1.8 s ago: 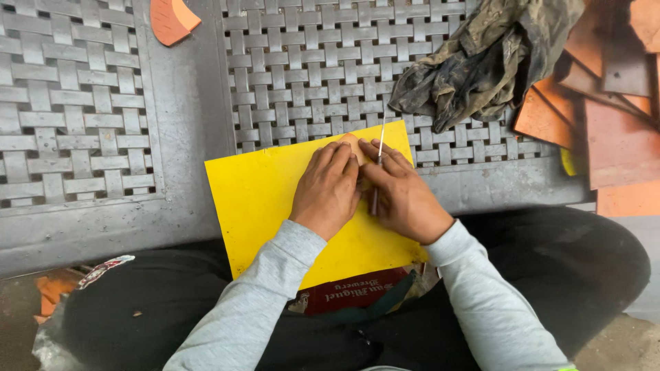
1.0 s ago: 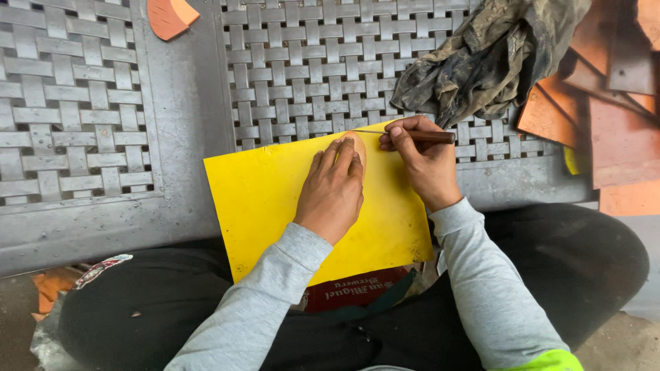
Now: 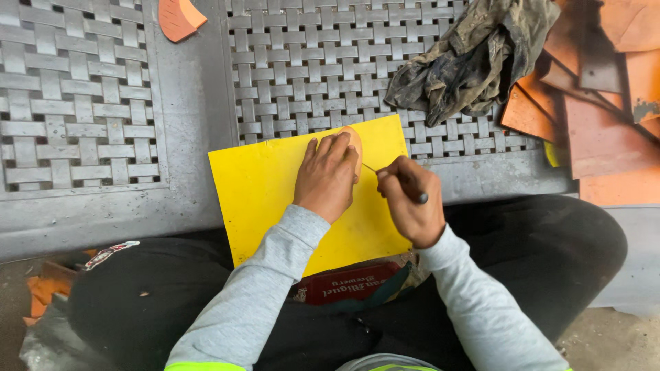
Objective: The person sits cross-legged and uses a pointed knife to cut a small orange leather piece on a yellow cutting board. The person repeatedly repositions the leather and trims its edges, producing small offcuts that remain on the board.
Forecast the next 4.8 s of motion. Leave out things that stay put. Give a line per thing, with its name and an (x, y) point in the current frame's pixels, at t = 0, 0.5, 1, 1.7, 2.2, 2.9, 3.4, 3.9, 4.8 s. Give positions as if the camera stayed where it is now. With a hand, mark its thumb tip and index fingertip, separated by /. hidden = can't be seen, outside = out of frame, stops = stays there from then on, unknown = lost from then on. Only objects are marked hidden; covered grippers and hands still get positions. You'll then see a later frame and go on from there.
small curved orange leather piece: (354, 149) (354, 151) (355, 149) (353, 148) (341, 133) (342, 132) (340, 131) (341, 131) (353, 149)
pointed knife with wooden handle: (397, 182) (396, 218) (374, 217) (375, 213) (426, 166) (361, 89) (359, 90) (367, 74) (369, 173)
left hand: (349, 178)/(351, 156) (343, 172)/(346, 169) (352, 172)/(348, 165) (349, 170)/(348, 162) (354, 168)/(349, 161) (363, 170)/(353, 150) (363, 168)/(352, 147) (360, 167)/(351, 147) (358, 179)/(330, 118)
right hand: (385, 175)/(383, 179) (387, 212)/(382, 207) (366, 214)/(362, 202) (367, 213)/(362, 203) (415, 154)/(424, 157) (338, 90)/(353, 101) (340, 90)/(350, 101) (353, 81)/(368, 87) (361, 178)/(361, 164)

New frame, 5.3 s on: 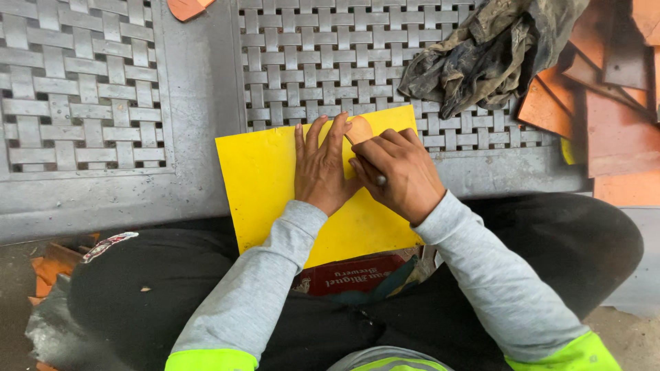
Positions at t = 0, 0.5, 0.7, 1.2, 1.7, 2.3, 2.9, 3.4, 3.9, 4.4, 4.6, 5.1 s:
small curved orange leather piece: (360, 134) (356, 141) (360, 141) (360, 140) (301, 140) (292, 141) (265, 112) (286, 119) (379, 137) (374, 131) stops
pointed knife with wooden handle: (366, 165) (374, 129) (423, 126) (427, 134) (412, 141) (406, 140) (410, 143) (432, 143) (405, 139) (393, 137) (392, 135) (392, 131)
left hand: (360, 170)/(344, 114) (361, 169)/(343, 116) (360, 168)/(347, 116) (356, 166)/(348, 132) (306, 161)/(304, 119) (374, 187)/(346, 135) (303, 146)/(282, 117) (287, 149)/(276, 127) (359, 116)/(378, 102) (328, 126)/(355, 98) (329, 120)/(359, 101) (328, 119)/(361, 101)
right hand: (355, 165)/(360, 154) (355, 137)/(362, 140) (417, 119)/(413, 120) (417, 128)/(414, 113) (402, 132)/(397, 121) (395, 143)/(388, 132) (399, 139)/(392, 128) (423, 135)/(417, 121) (403, 163)/(396, 139) (389, 163)/(382, 142) (387, 161)/(380, 138) (382, 160)/(375, 139)

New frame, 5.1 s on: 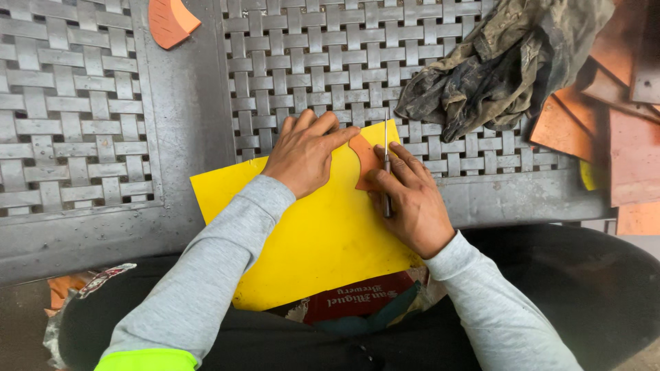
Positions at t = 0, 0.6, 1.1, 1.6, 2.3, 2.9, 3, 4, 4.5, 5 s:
pointed knife with wooden handle: (387, 167) (386, 166) (386, 165) (386, 164) (387, 163) (384, 164) (384, 164) (384, 164) (378, 166) (412, 143)
left hand: (320, 152)/(355, 132) (321, 151)/(353, 131) (321, 149)/(353, 132) (325, 148)/(353, 133) (322, 149)/(354, 132) (341, 150)/(354, 133) (336, 149)/(354, 134) (327, 154)/(356, 132) (361, 190)/(362, 148) (361, 189)/(358, 152)
right hand: (376, 196)/(369, 176) (375, 197)/(368, 177) (375, 198)/(367, 176) (375, 198)/(369, 174) (374, 198)/(368, 175) (376, 199)/(365, 173) (377, 200)/(365, 173) (378, 201)/(366, 174) (376, 198)/(365, 169) (406, 136)/(404, 132)

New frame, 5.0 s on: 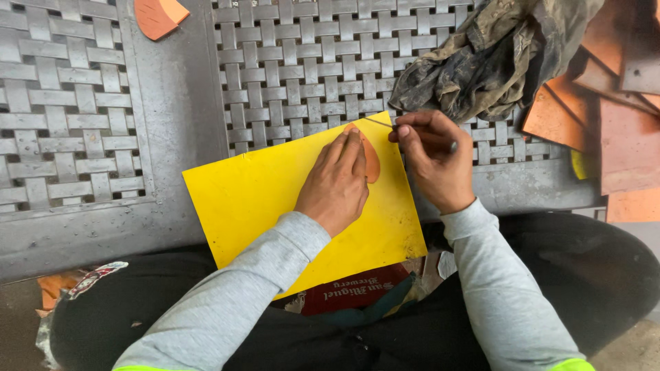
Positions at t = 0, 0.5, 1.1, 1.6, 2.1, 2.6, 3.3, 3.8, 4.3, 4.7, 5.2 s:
small curved orange leather piece: (369, 155) (368, 155) (369, 155) (371, 158) (373, 157) (355, 131) (349, 130) (349, 130) (366, 155) (364, 153) (360, 140)
pointed knife with wooden handle: (410, 133) (402, 137) (414, 190) (407, 227) (401, 216) (481, 153) (354, 78) (356, 66) (426, 136) (387, 157) (372, 168)
left hand: (359, 180)/(356, 144) (362, 181)/(356, 143) (365, 180)/(358, 147) (366, 177)/(359, 161) (367, 177)/(361, 155) (366, 166)/(362, 141) (370, 176)/(360, 147) (373, 176)/(363, 151) (361, 178)/(353, 121) (364, 179)/(343, 111) (365, 182)/(347, 115)
right hand: (404, 127)/(402, 123) (398, 132)/(395, 134) (406, 189)/(405, 189) (404, 226)/(401, 219) (396, 218)/(394, 208) (434, 145)/(441, 143) (341, 87)/(354, 86) (344, 75)/(354, 71) (412, 129)/(414, 128) (377, 159)/(376, 151) (361, 168)/(362, 160)

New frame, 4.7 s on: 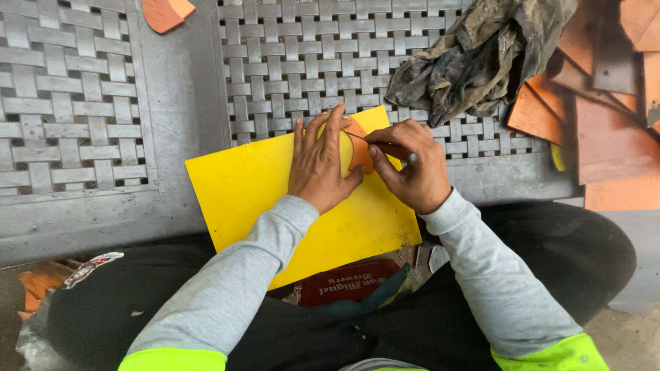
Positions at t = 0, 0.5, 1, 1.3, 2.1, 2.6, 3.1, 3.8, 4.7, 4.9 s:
small curved orange leather piece: (359, 145) (356, 132) (362, 148) (359, 146) (361, 154) (354, 139) (335, 132) (375, 127) (375, 125) (375, 120)
pointed knife with wooden handle: (382, 146) (368, 156) (383, 125) (379, 139) (374, 137) (435, 146) (456, 148) (403, 125) (402, 122) (405, 118)
left hand: (359, 171)/(340, 104) (359, 174)/(344, 108) (359, 173)/(343, 111) (360, 173)/(344, 109) (361, 168)/(339, 106) (369, 169)/(354, 145) (317, 136)/(326, 123) (347, 114)/(362, 102) (356, 116)/(361, 100) (365, 113)/(357, 96)
right hand: (373, 149)/(372, 140) (357, 157)/(358, 149) (356, 130)/(367, 133) (361, 136)/(368, 144) (355, 143)/(354, 131) (419, 137)/(415, 127) (437, 133)/(431, 124) (388, 165)/(389, 137) (390, 162)/(386, 139) (396, 154)/(391, 135)

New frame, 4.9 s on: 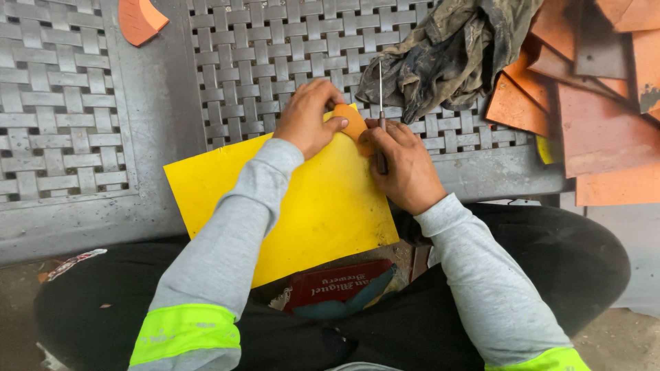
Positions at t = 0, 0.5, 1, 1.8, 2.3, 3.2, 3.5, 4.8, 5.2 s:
yellow rectangular board: (284, 198) (284, 198) (284, 198) (284, 198) (296, 197) (387, 151) stops
small curved orange leather piece: (354, 126) (345, 114) (356, 136) (358, 137) (368, 134) (376, 146) (368, 158) (344, 166) (317, 196)
pointed knife with wooden handle: (382, 123) (398, 113) (389, 121) (388, 119) (395, 114) (414, 109) (405, 114) (379, 143) (355, 159)
left hand: (345, 118)/(336, 103) (358, 150)/(355, 136) (337, 128)/(339, 110) (341, 131)/(348, 105) (209, 245)/(198, 242) (358, 266)/(344, 219) (366, 291)/(358, 287) (290, 184)/(284, 187) (291, 177)/(281, 173)
right hand: (375, 159)/(368, 140) (387, 154)/(377, 127) (376, 163)/(372, 138) (368, 162)/(371, 133) (378, 150)/(378, 135) (394, 148)/(391, 134) (382, 159)/(380, 145) (359, 174)/(370, 173) (337, 207)/(343, 187)

